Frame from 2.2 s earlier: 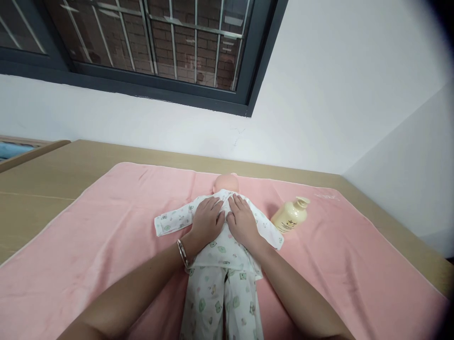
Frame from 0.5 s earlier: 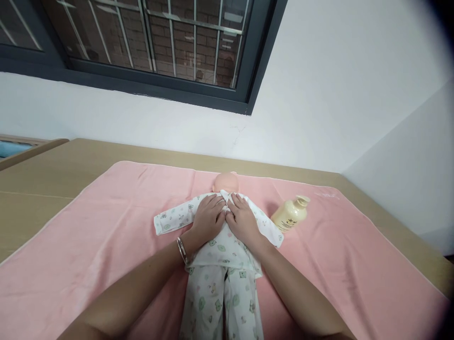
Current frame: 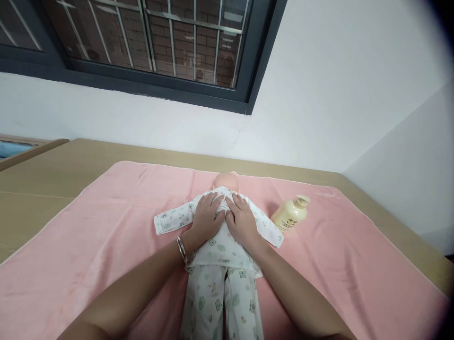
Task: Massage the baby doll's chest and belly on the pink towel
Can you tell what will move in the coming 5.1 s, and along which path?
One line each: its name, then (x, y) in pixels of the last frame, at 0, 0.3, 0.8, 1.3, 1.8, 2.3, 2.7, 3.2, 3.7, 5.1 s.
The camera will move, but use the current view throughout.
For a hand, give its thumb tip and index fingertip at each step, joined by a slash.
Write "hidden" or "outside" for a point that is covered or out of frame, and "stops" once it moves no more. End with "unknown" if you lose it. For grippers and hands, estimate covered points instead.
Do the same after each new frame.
left hand: (221, 210)/(224, 198) (222, 210)/(224, 197) (222, 210)/(224, 201) (221, 209)/(221, 196) (222, 210)/(225, 202) (220, 210)/(223, 199) (218, 210)/(220, 196) (250, 196)/(252, 186) (266, 177)/(282, 187) (245, 229)/(257, 209)

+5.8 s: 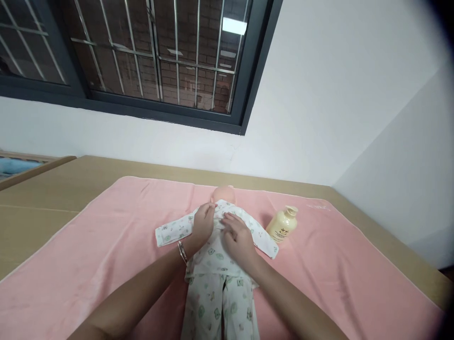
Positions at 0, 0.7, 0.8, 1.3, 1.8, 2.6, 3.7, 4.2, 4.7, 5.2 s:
left hand: (213, 206)/(218, 206) (211, 213)/(213, 204) (211, 213)/(213, 204) (212, 214)/(214, 206) (212, 216)/(216, 209) (219, 220)/(221, 212) (222, 222)/(224, 217) (220, 218)/(222, 210) (220, 220)/(224, 209) (221, 225)/(224, 215)
right hand: (228, 230)/(220, 220) (219, 235)/(213, 220) (225, 231)/(219, 219) (216, 240)/(212, 221) (223, 219)/(224, 206) (226, 218)/(226, 206) (229, 219)/(227, 209) (228, 224)/(226, 212) stops

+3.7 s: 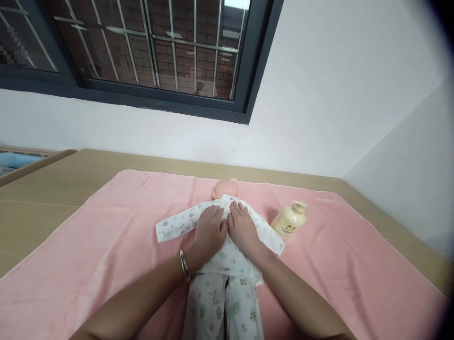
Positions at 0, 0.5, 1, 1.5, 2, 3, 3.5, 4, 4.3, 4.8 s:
right hand: (231, 215)/(229, 204) (230, 220)/(228, 207) (230, 219)/(229, 205) (231, 219)/(228, 206) (233, 215)/(227, 207) (230, 219)/(228, 208) (230, 221)/(228, 212) (232, 217)/(230, 204) (228, 224)/(227, 210) (229, 221)/(226, 209)

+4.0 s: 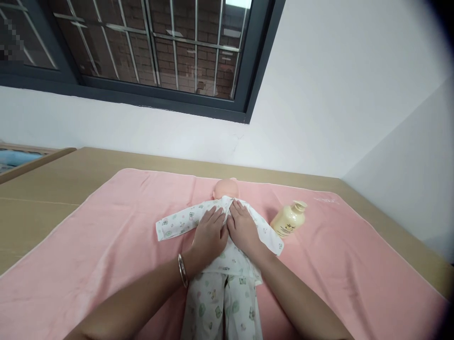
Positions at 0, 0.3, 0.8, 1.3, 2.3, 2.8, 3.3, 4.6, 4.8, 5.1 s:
left hand: (223, 225)/(228, 215) (222, 220)/(228, 210) (223, 219)/(226, 206) (221, 219)/(224, 206) (221, 215)/(226, 210) (224, 219)/(231, 213) (219, 220)/(223, 209) (220, 221)/(222, 214) stops
right hand: (231, 216)/(229, 203) (227, 223)/(227, 209) (228, 220)/(226, 208) (229, 216)/(228, 203) (228, 224)/(223, 214) (231, 217)/(228, 208) (230, 217)/(229, 205) (230, 222)/(228, 212) (231, 218)/(229, 208) (231, 215)/(228, 204)

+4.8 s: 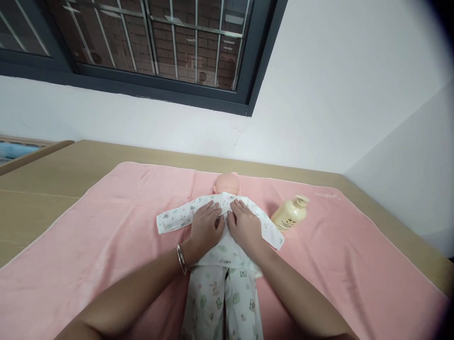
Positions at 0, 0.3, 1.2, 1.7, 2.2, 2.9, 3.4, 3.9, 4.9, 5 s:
left hand: (220, 216)/(224, 210) (221, 216)/(226, 208) (223, 213)/(223, 198) (223, 214)/(229, 207) (220, 214)/(225, 204) (221, 215)/(223, 205) (221, 215)/(223, 200) (221, 214)/(223, 200) (227, 218)/(228, 205) (227, 219)/(228, 205)

